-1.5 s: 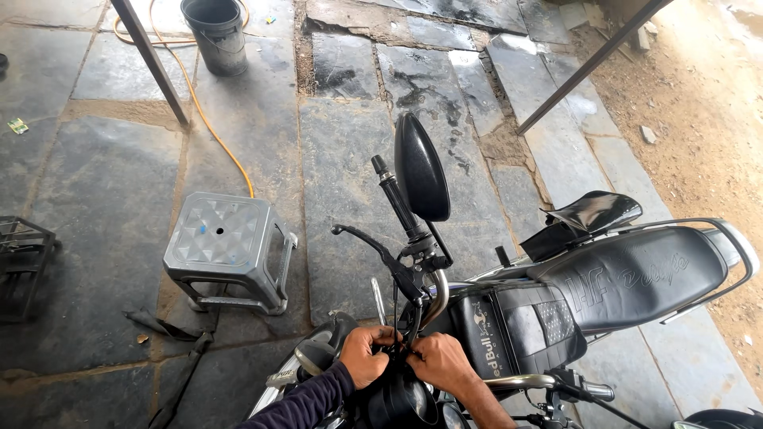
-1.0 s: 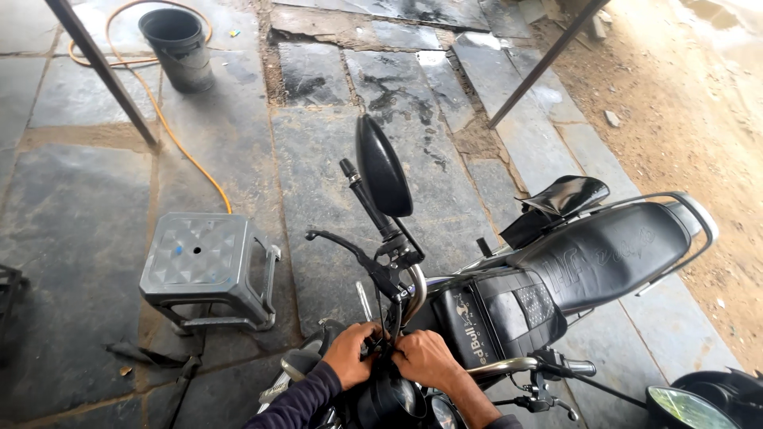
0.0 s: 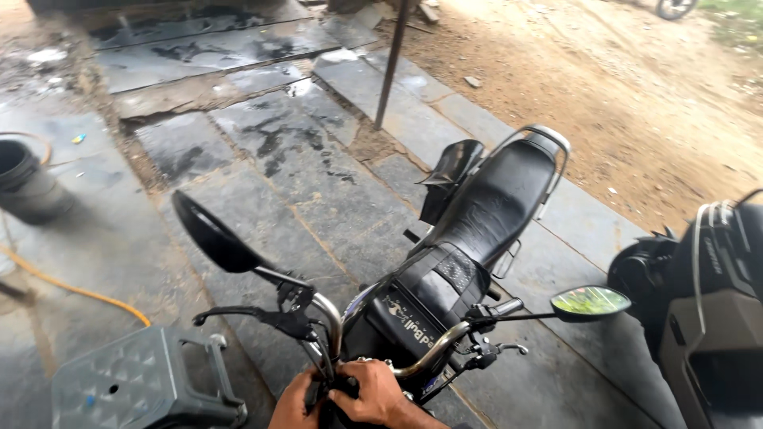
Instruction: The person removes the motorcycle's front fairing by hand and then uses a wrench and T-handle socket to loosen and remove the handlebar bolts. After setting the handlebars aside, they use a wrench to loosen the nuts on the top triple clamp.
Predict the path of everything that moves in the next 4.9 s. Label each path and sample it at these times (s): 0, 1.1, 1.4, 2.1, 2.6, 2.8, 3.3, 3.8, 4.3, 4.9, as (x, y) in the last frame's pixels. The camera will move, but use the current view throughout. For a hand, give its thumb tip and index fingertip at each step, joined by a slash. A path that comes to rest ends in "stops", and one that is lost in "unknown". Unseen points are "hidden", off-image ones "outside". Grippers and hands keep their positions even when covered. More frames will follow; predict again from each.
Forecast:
left hand: (327, 397)/(328, 367) (315, 397)/(316, 360) (315, 396)/(315, 359) (321, 392)/(320, 355) (323, 391)/(324, 356) (322, 392)/(319, 354) (321, 392)/(318, 350) (323, 394)/(315, 352) (315, 395)/(311, 355) (318, 393)/(315, 350)

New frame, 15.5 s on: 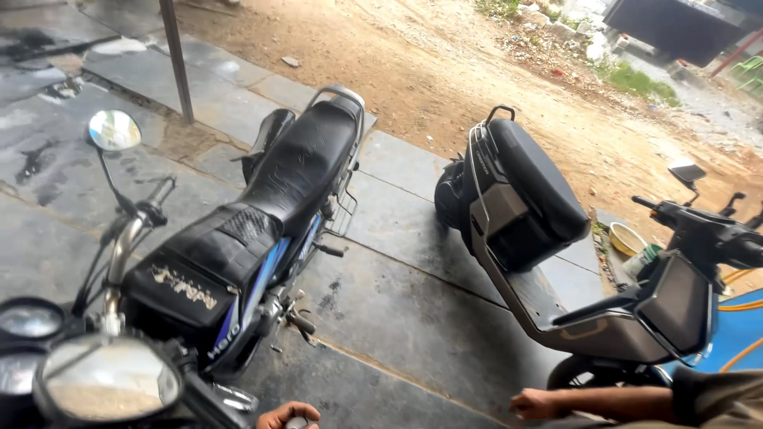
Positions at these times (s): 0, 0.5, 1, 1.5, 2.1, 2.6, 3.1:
large silver open-ended wrench: hidden hidden (356, 331) (324, 275) (303, 297) (307, 256) (259, 271)

